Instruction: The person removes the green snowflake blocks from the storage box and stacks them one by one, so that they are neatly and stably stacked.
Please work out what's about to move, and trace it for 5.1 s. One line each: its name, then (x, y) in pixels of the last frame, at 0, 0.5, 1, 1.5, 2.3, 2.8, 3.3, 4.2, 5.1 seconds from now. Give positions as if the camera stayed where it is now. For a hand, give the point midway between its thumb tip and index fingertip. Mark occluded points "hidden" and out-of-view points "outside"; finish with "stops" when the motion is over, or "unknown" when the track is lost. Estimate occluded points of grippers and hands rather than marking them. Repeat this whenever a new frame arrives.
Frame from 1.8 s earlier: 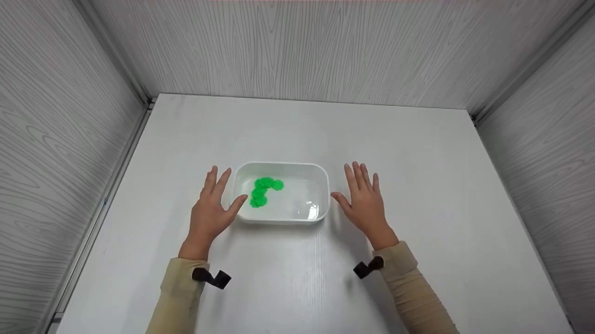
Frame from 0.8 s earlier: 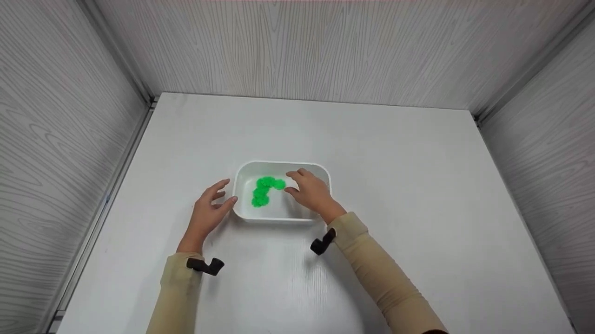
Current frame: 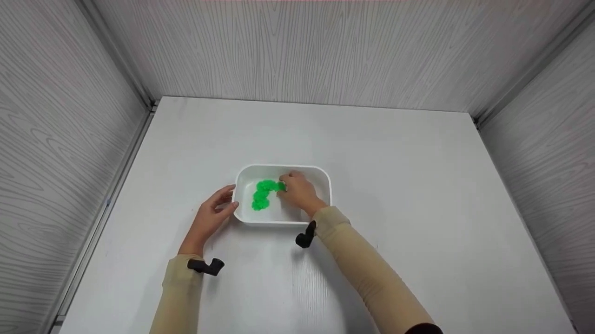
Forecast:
green snowflake block: (281, 187) (281, 189) (281, 189) (281, 191) (300, 182) (323, 181) (348, 187) (373, 204) (372, 208)
right hand: (275, 183) (274, 186) (275, 185) (276, 187) (295, 179) (317, 176) (342, 181) (367, 199) (368, 201)

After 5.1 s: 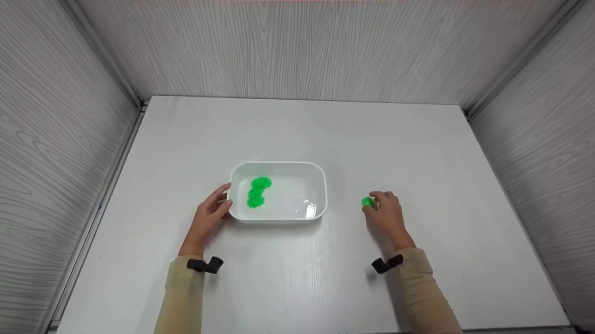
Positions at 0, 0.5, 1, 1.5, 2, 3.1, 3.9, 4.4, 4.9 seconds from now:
right hand: (362, 195) (352, 188) (328, 179) (302, 180) (287, 179) (261, 180) stops

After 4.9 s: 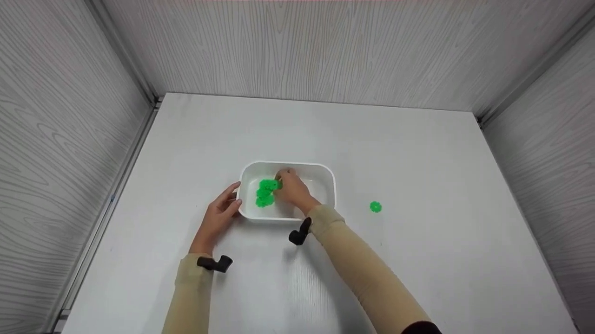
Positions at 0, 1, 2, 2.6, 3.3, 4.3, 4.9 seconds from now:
green snowflake block: (273, 186) (291, 183) (324, 189) (358, 193) (379, 204) stops
right hand: (272, 182) (287, 180) (321, 185) (353, 189) (375, 201) stops

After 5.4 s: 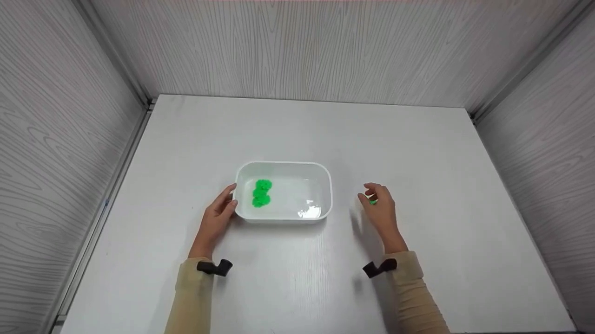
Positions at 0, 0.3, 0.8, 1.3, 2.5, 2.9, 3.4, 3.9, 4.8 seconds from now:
right hand: (356, 185) (338, 181) (307, 179) (279, 183) (261, 182) (261, 184) (261, 186) (262, 185) (270, 184)

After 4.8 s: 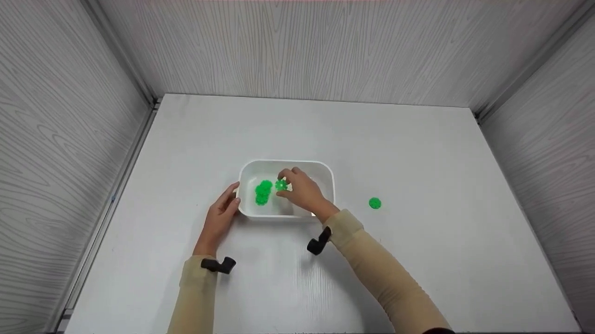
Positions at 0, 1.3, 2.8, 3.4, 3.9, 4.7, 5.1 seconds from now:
green snowflake block: (281, 186) (326, 193) (378, 201) stops
right hand: (274, 182) (318, 189) (373, 196) (371, 197) (370, 196) (366, 190) (350, 185)

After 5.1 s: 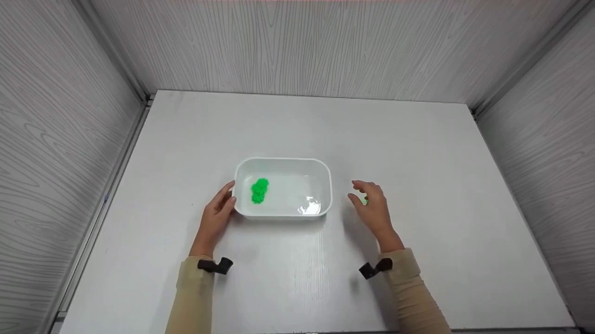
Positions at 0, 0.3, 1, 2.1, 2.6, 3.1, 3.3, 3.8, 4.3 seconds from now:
right hand: (346, 184) (328, 181) (290, 173) (255, 177) (255, 178) (259, 180) stops

